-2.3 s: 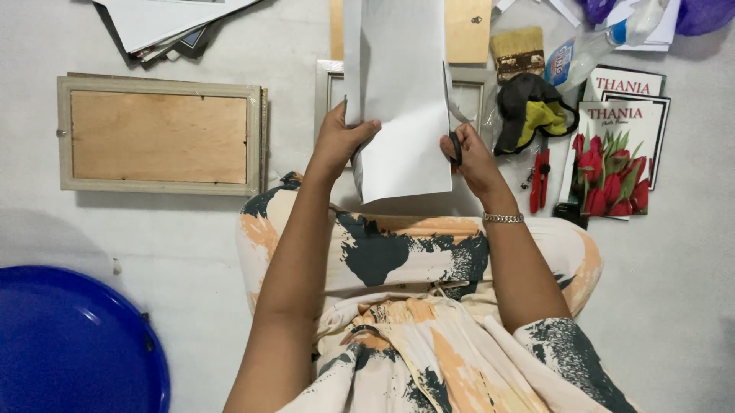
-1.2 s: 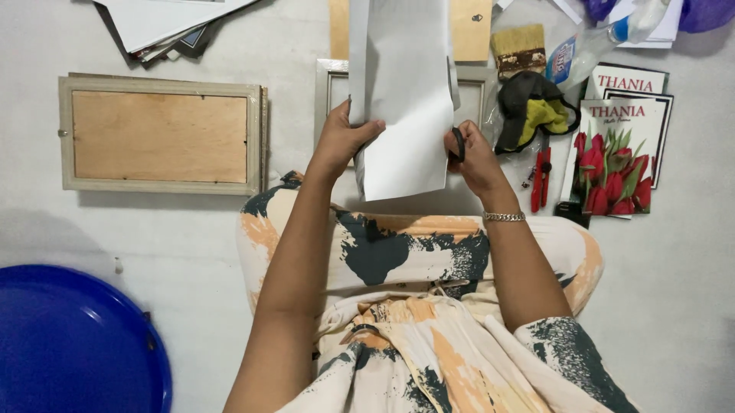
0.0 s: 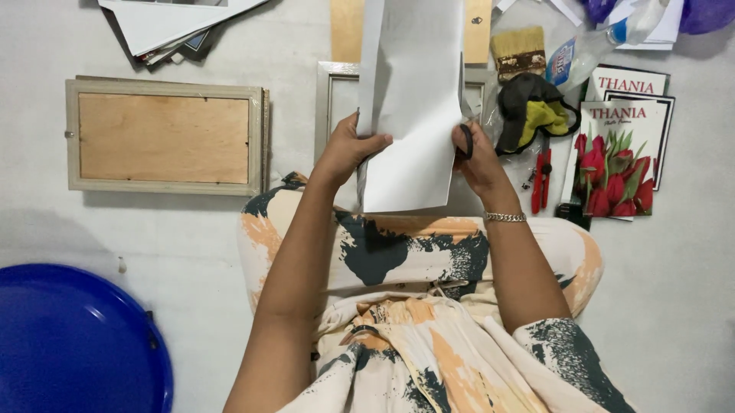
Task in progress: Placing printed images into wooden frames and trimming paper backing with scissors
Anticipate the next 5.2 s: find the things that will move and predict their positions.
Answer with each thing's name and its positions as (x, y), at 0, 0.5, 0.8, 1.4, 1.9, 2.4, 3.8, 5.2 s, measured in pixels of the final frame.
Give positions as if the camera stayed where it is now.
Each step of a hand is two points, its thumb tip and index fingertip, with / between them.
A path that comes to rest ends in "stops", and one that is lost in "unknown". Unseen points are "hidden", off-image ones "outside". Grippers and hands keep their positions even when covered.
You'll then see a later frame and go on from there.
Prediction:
white printed paper sheet: (411, 101) (411, 103) (409, 105) (412, 114) (413, 120) (414, 120) (414, 131) (413, 153)
black-handled scissors: (464, 120) (464, 120) (463, 119) (466, 118) (468, 120) (468, 119) (467, 117) (477, 113)
left hand: (391, 142)/(383, 126) (389, 145)/(383, 129) (389, 146)/(381, 127) (390, 157)/(384, 139) (386, 159)/(382, 143) (388, 160)/(384, 145) (389, 167)/(387, 149) (384, 182)/(383, 165)
right hand: (453, 124)/(461, 135) (454, 125)/(462, 136) (452, 124)/(466, 138) (457, 123)/(463, 135) (461, 125)/(466, 133) (463, 124)/(467, 133) (464, 120)/(469, 131) (470, 119)/(478, 131)

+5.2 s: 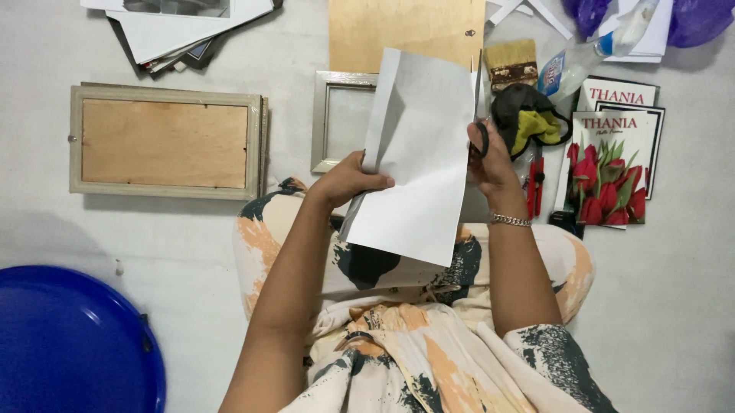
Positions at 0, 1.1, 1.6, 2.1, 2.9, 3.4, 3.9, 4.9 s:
white printed paper sheet: (415, 158) (419, 153) (420, 154) (423, 152) (423, 150) (410, 154) (368, 137) (368, 130)
black-handled scissors: (478, 119) (476, 122) (476, 121) (478, 119) (473, 117) (462, 120) (476, 107) outside
thin trimmed paper strip: hidden hidden hidden hidden hidden (471, 119) (471, 119) (534, 6)
left hand: (385, 186)/(384, 170) (387, 141)/(391, 125) (388, 145)/(390, 128) (391, 146)/(391, 131) (392, 144)/(389, 130) (383, 144)/(378, 131) (341, 131)/(329, 126) (343, 135)/(337, 131)
right hand: (471, 125)/(479, 137) (466, 121)/(473, 131) (470, 122)/(476, 134) (473, 119)/(476, 136) (468, 119)/(474, 134) (455, 124)/(465, 138) (474, 126)/(489, 118) outside

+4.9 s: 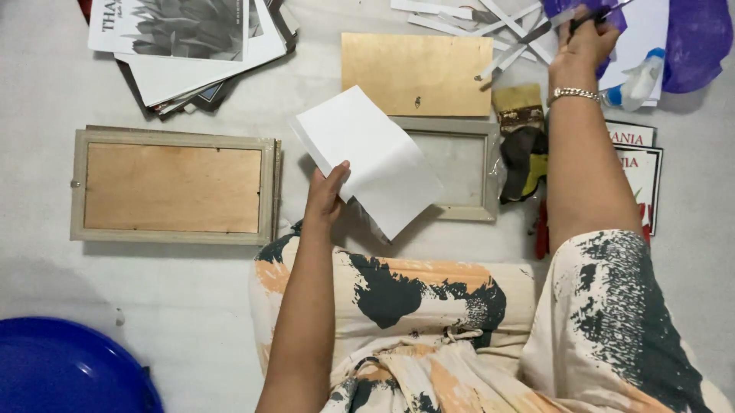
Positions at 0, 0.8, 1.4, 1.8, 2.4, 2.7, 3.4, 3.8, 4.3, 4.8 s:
white printed paper sheet: (367, 161) (429, 154) (414, 165) (391, 165) (400, 127) (393, 133) (425, 160) (379, 123) (339, 104) (351, 108)
black-handled scissors: (595, 14) (480, 75) (500, 111) (537, 140) (476, 136) (472, 139) (499, 141) (493, 150) (444, 191) (439, 188)
thin trimmed paper strip: (519, 46) (510, 73) stops
left hand: (344, 166)/(338, 162) (393, 175)/(405, 142) (400, 145)/(404, 121) (400, 126)/(402, 122) (420, 119)/(419, 87) (362, 147)/(353, 147) (386, 180)/(388, 163) (351, 155)/(345, 139) (323, 140)/(313, 125) (334, 135)/(320, 115)
right hand: (587, 15)/(599, 24) (461, 112)/(482, 68) (464, 125)/(490, 106) (514, 119)/(557, 110) (451, 150)/(467, 137) (440, 154)/(457, 144) (471, 138)/(491, 140) (465, 167)/(485, 146) (440, 198)/(434, 194) (437, 197)/(428, 190)

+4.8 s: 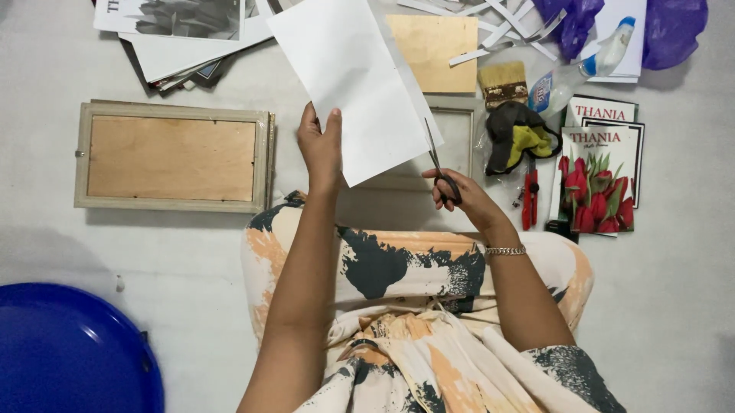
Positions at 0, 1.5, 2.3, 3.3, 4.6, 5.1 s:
white printed paper sheet: (354, 87) (354, 87) (351, 87) (350, 86) (374, 94) (371, 96)
left hand: (336, 115)/(322, 94) (335, 112)/(324, 91) (333, 113)/(321, 92) (333, 112)/(322, 91) (374, 132)/(351, 115) (372, 130)/(351, 117)

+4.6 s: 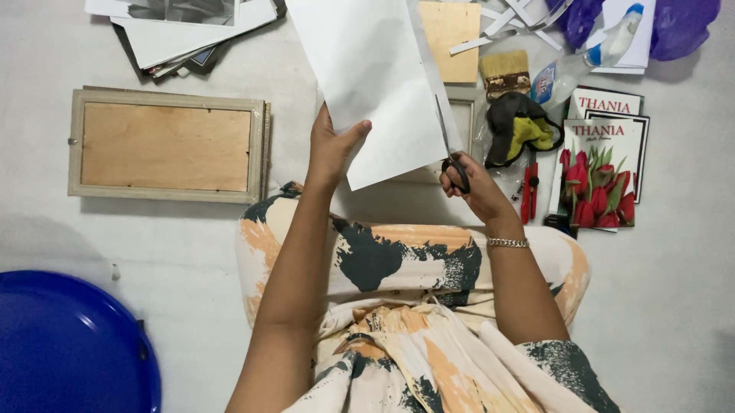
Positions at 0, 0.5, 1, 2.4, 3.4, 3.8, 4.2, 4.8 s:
white printed paper sheet: (376, 85) (373, 86) (377, 87) (381, 94) (393, 103) (394, 104) (394, 104) (404, 110)
left hand: (376, 125)/(352, 106) (374, 122)/(352, 108) (376, 129)/(357, 114) (381, 134)/(362, 119) (390, 152)/(374, 134) (391, 150)/(373, 131) (389, 148)/(374, 131) (392, 161)/(379, 141)
right hand: (445, 167)/(442, 162) (444, 169)/(443, 160) (445, 167)/(445, 165) (443, 171)/(447, 161) (447, 162)/(453, 163) stops

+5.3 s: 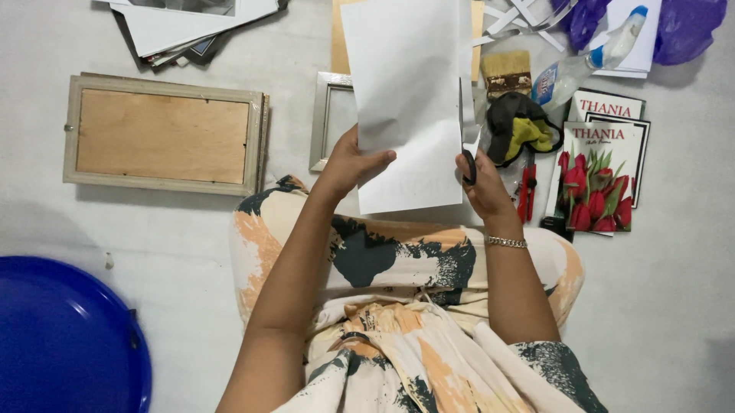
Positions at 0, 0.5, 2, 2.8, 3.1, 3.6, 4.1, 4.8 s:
white printed paper sheet: (409, 103) (407, 104) (412, 112) (419, 126) (418, 126) (395, 131) (397, 142) (395, 144)
left hand: (398, 159)/(385, 137) (398, 158)/(386, 137) (394, 170)/(386, 145) (394, 179)/(390, 154) (395, 178)/(389, 153) (322, 116)/(360, 122) (375, 142)/(369, 129) (375, 150)/(371, 143)
right hand: (457, 153)/(460, 155) (454, 154)/(459, 156) (461, 155)/(463, 156) (466, 146)/(465, 159) (462, 146)/(462, 151) (446, 159)/(450, 147) (444, 159)/(447, 155) (443, 155)/(445, 152)

